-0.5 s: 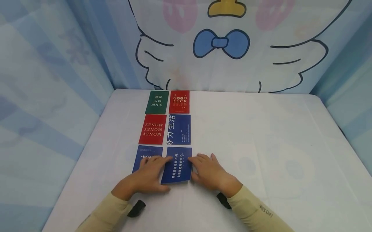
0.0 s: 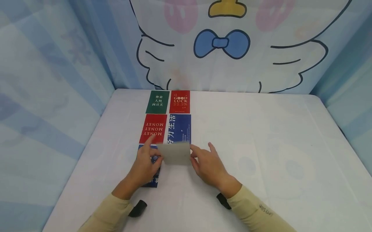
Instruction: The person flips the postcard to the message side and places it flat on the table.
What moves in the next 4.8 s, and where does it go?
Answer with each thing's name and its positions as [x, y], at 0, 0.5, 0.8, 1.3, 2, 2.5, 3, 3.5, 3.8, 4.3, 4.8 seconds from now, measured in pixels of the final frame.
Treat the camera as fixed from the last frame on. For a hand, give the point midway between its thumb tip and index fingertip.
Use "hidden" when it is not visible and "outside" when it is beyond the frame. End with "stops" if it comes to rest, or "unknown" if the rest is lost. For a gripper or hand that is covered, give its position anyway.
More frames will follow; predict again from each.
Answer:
blue postcard with small white text: [174, 153] [176, 152] [177, 159] [178, 162] [176, 165] [175, 165] [176, 161] stops
left hand: [162, 147] [166, 152] [169, 157] [170, 161] [170, 162] [170, 162] [171, 162] [171, 161] [169, 162] [148, 172] [144, 174]
right hand: [191, 153] [190, 152] [189, 156] [188, 158] [187, 161] [186, 162] [186, 162] [186, 161] [181, 161] [161, 173] [153, 178]

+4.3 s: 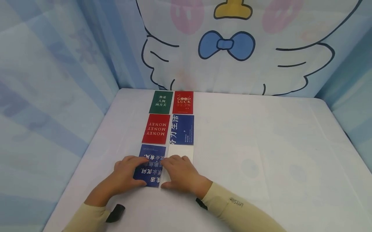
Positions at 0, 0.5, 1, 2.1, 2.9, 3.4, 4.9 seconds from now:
blue postcard with rows of bold white text: [150, 166] [150, 166] [149, 164] [145, 153] [145, 153] [146, 159] [147, 166]
left hand: [150, 171] [146, 174] [145, 172] [132, 150] [135, 149] [137, 155] [142, 161]
right hand: [163, 173] [155, 177] [155, 172] [155, 154] [157, 151] [157, 157] [159, 163]

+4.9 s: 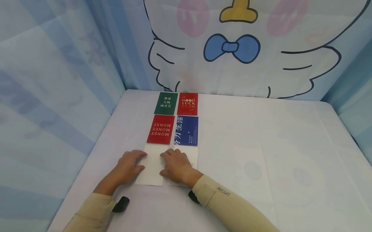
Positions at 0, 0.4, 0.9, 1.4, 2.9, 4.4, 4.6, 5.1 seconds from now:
blue postcard with rows of bold white text: [153, 164] [147, 171] stops
left hand: [147, 161] [147, 161] [146, 161] [146, 161] [182, 136] [182, 137] [182, 135] [179, 129]
right hand: [163, 163] [163, 163] [169, 164] [168, 164] [195, 137] [194, 137] [193, 135] [195, 132]

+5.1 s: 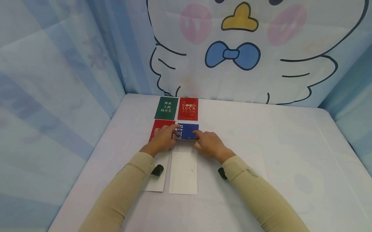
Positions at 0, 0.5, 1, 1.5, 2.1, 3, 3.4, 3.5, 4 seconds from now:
blue postcard with large characters along one edge: [187, 131] [188, 127] [188, 126] [188, 124] [186, 130] [185, 135] [186, 136] [184, 131] [184, 131]
left hand: [180, 134] [179, 128] [177, 120] [181, 123] [181, 131] [181, 137] stops
right hand: [196, 137] [199, 126] [202, 121] [197, 125] [195, 133] [193, 139] stops

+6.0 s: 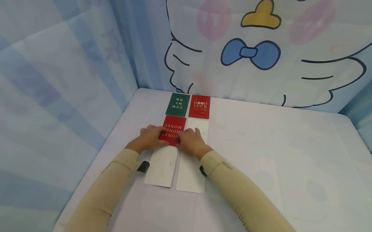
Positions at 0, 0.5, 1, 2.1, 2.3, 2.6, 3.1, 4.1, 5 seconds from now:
red MONEY postcard: [172, 131] [172, 130] [172, 129] [172, 131] [172, 129] [171, 124] [172, 122] [172, 127] [171, 130]
left hand: [169, 137] [169, 137] [168, 136] [164, 130] [164, 127] [163, 121] [161, 120] [166, 125] [166, 130]
right hand: [178, 141] [179, 141] [178, 137] [182, 133] [182, 131] [182, 123] [184, 121] [181, 131] [179, 137]

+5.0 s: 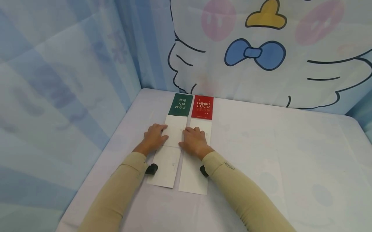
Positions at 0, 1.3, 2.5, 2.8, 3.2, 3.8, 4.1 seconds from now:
red MONEY postcard: [174, 131] [182, 130] stops
left hand: [169, 130] [168, 130] [197, 113] [200, 111] stops
right hand: [182, 138] [181, 135] [214, 115] [212, 114] [210, 117] stops

